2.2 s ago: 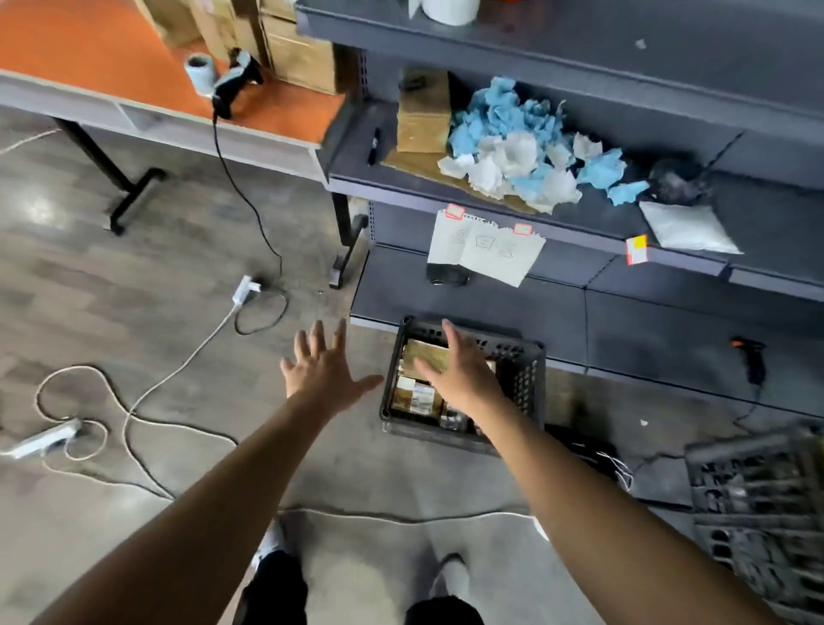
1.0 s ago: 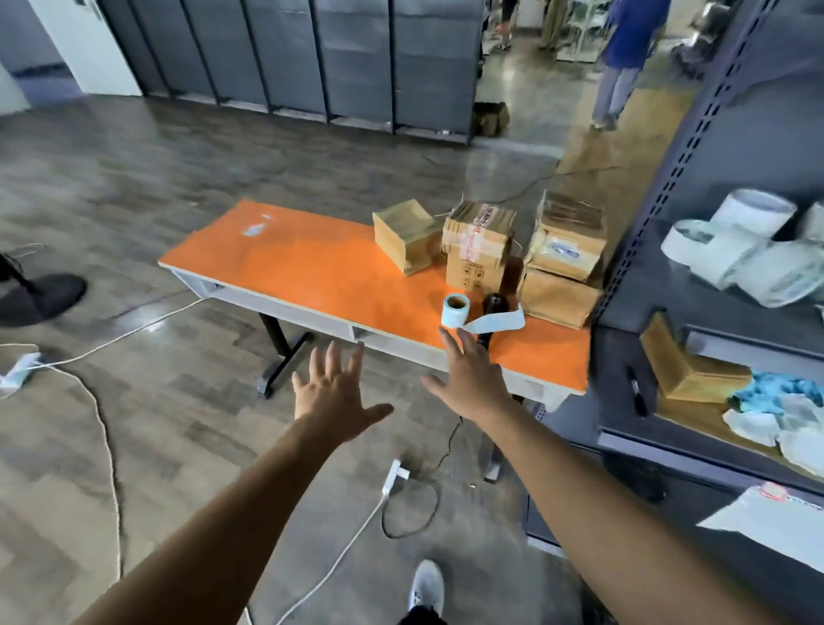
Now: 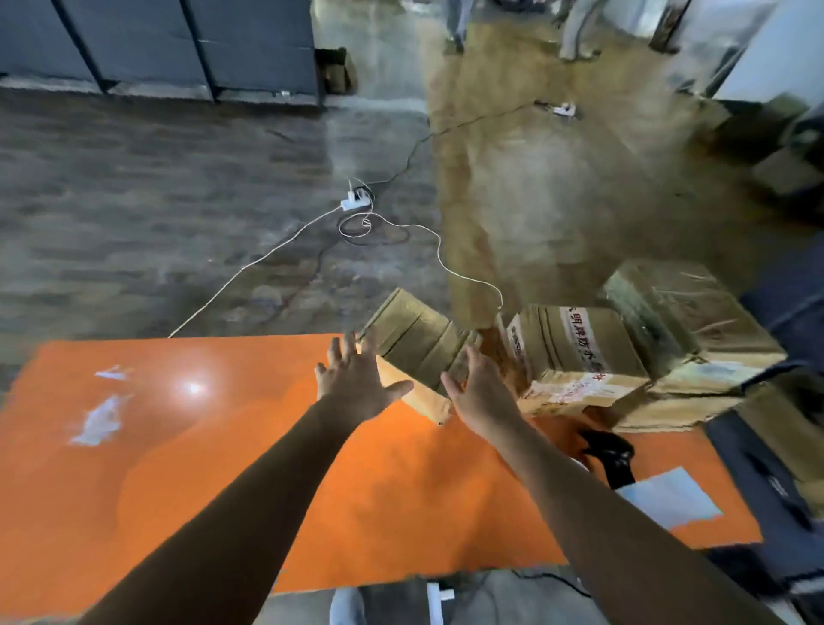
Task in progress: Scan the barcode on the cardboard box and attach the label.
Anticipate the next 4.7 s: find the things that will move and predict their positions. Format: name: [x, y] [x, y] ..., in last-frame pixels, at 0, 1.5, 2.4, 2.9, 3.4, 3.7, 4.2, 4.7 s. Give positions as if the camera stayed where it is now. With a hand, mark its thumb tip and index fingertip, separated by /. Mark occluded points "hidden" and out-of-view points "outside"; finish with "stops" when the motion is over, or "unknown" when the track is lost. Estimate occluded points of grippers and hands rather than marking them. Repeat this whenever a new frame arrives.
brown cardboard box with white shipping label: [417, 352] [425, 433] [426, 430] [442, 441] [461, 444] [466, 437] [461, 444] [465, 437]
black corded barcode scanner: [612, 457] [612, 457] [612, 457] [612, 457] [612, 457] [612, 457] [613, 473] [606, 438]
left hand: [412, 382]/[371, 325] [385, 465]/[360, 439] [380, 462]/[363, 423] unknown
right hand: [442, 372]/[468, 341] [493, 444]/[492, 409] [473, 456]/[503, 413] [487, 497]/[532, 424] [526, 483]/[540, 464] [619, 479]/[622, 473] [607, 489]/[621, 492] [599, 465]/[606, 453]

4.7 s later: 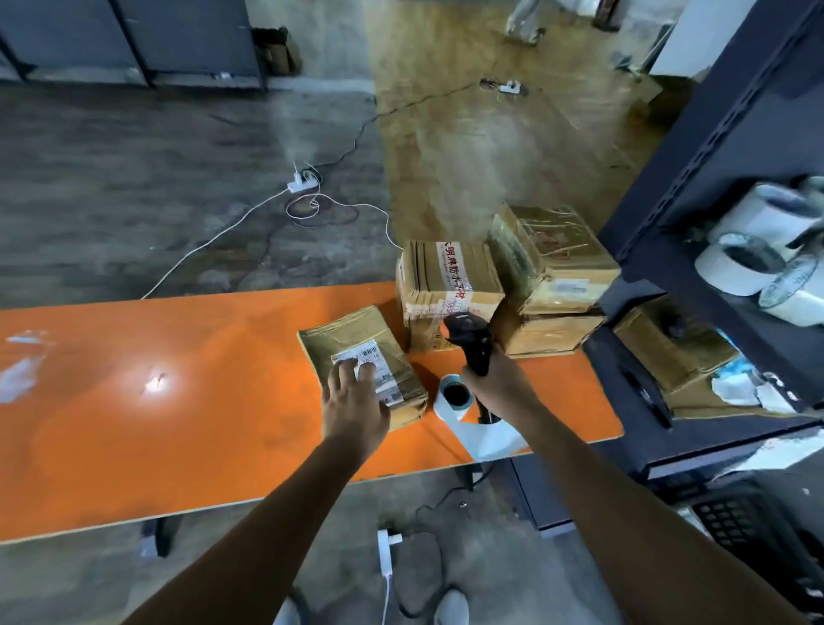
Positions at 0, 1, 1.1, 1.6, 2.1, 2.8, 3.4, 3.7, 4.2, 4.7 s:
black corded barcode scanner: [475, 350] [401, 351] [400, 349] [408, 351] [494, 365] [492, 363] [472, 418] stops
label roll with trailing backing paper: [455, 397] [455, 397] [455, 397] [455, 397] [455, 397] [455, 397] [446, 406] [444, 366] [421, 351] [404, 359]
left hand: [379, 401]/[369, 364] [344, 426]/[344, 387] [342, 427]/[342, 386] [346, 422]/[344, 386] [423, 411]/[416, 366] [430, 417]/[419, 363] [396, 405]/[395, 371] [375, 382]/[380, 390] [412, 358]/[407, 358] [394, 380]/[383, 363]
right hand: [466, 371]/[474, 362] [397, 362]/[404, 373] [396, 362]/[403, 374] [402, 365]/[408, 377] [482, 377]/[491, 390] [478, 373]/[487, 372] [441, 386]/[451, 370] [455, 367]/[460, 339] [434, 370]/[437, 327] [423, 363]/[419, 334]

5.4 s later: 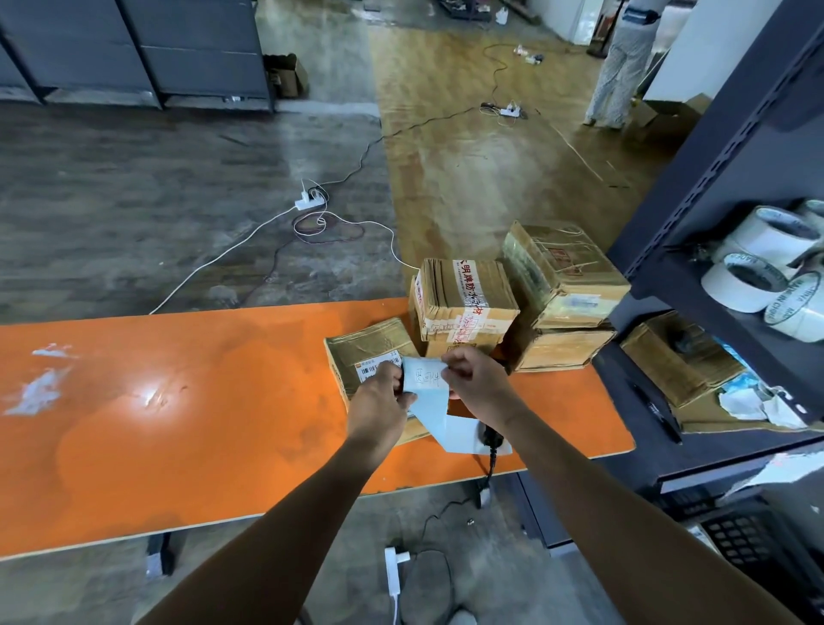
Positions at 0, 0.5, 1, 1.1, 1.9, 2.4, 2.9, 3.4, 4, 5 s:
label roll with trailing backing paper: [425, 376] [429, 378] [446, 379] [449, 379] [473, 392] [458, 397] stops
small white sticker label: hidden hidden [445, 376] [448, 375] [429, 377] [415, 390] [398, 387] [383, 392] [375, 408] [369, 405]
left hand: [411, 390]/[399, 377] [416, 394]/[404, 377] [423, 374]/[424, 369] [425, 368]/[428, 369] [408, 381]/[414, 382] [388, 391]/[395, 392] [374, 393]/[382, 391] [357, 398]/[360, 405] [349, 402]/[347, 393] unknown
right hand: [442, 369]/[441, 362] [447, 373]/[448, 366] [451, 398]/[461, 362] [455, 397]/[461, 360] [473, 395]/[470, 366] [448, 398]/[454, 389] [412, 373]/[417, 387] [405, 385]/[409, 402] [390, 397]/[397, 403] [418, 384]/[426, 388]

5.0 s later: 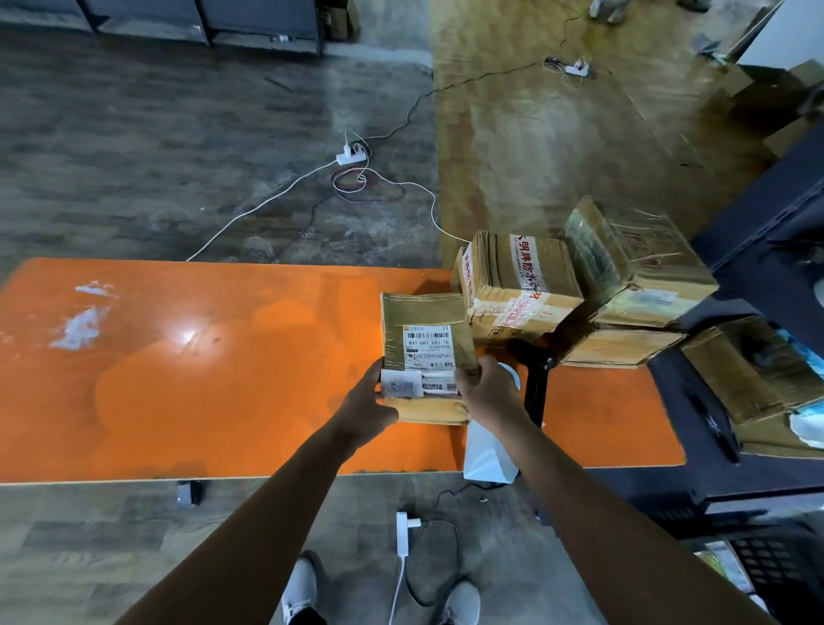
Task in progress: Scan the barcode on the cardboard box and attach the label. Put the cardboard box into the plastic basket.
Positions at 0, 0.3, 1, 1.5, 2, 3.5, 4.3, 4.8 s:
brown cardboard box with white shipping label: [426, 356] [412, 372] outside outside hidden outside outside [784, 591]
small white sticker label: [402, 383] [380, 398] [487, 602] outside hidden outside outside [771, 613]
right hand: [456, 367]/[464, 373] [435, 377]/[447, 371] outside outside unknown

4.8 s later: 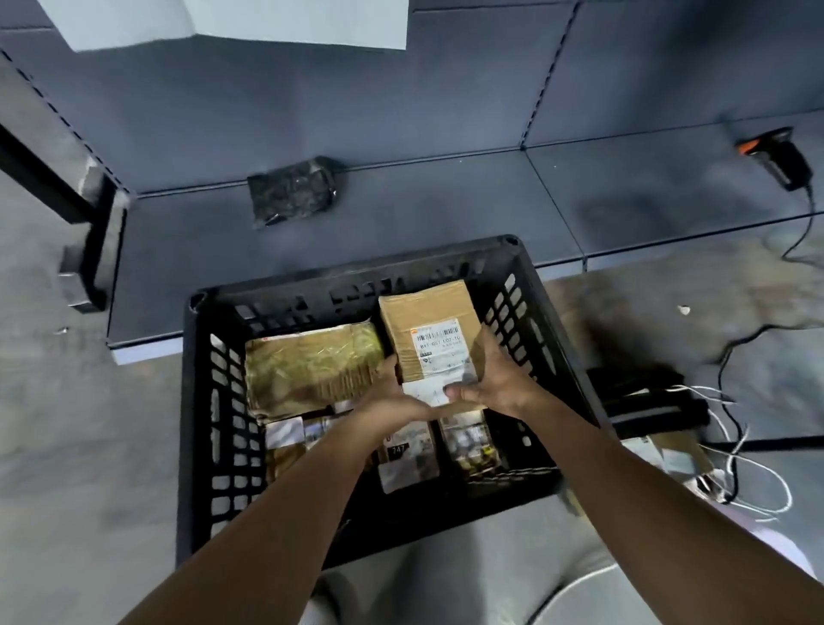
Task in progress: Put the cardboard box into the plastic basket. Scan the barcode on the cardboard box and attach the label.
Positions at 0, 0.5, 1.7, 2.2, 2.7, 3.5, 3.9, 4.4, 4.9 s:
left hand: [449, 413]/[411, 358] [439, 427]/[375, 325] unknown
right hand: [443, 398]/[472, 328] [446, 370]/[486, 295] unknown

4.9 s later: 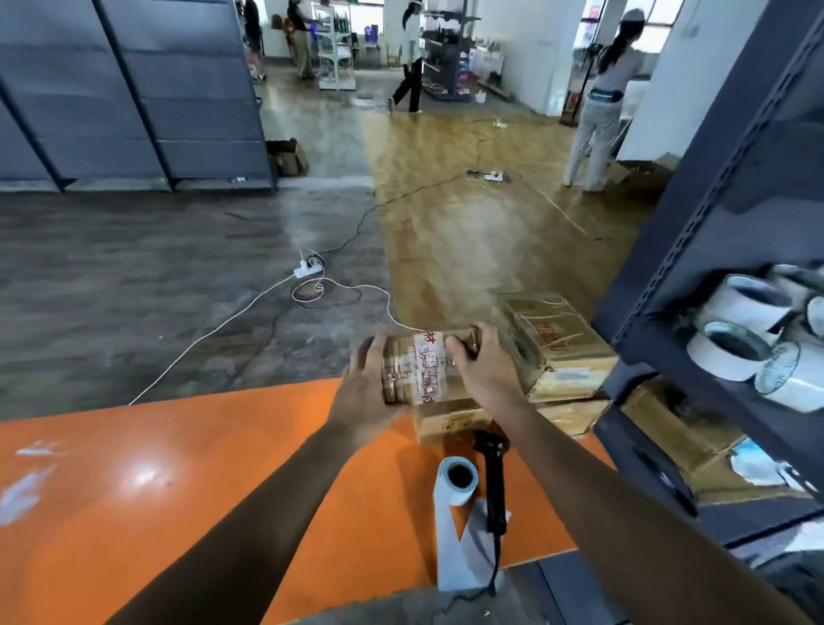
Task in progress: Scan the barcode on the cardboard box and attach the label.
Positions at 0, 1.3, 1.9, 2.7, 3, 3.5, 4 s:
black corded barcode scanner: [493, 472] [493, 472] [493, 472] [493, 472] [491, 464] [481, 460] [427, 444]
cardboard box with red-lettered white tape: [427, 366] [366, 433] [362, 487] [371, 488] [380, 483] [385, 487] [386, 487]
left hand: [412, 406]/[383, 327] [304, 401]/[307, 419] [348, 500]/[325, 499] [402, 527]/[372, 453] [423, 528]/[380, 460] [401, 543]/[383, 490] [382, 558]/[376, 497]
right hand: [446, 338]/[468, 324] [389, 430]/[404, 432] [356, 485]/[394, 425] [460, 473]/[473, 444] [481, 488]/[497, 473] [473, 480]/[481, 472] [413, 466]/[415, 473]

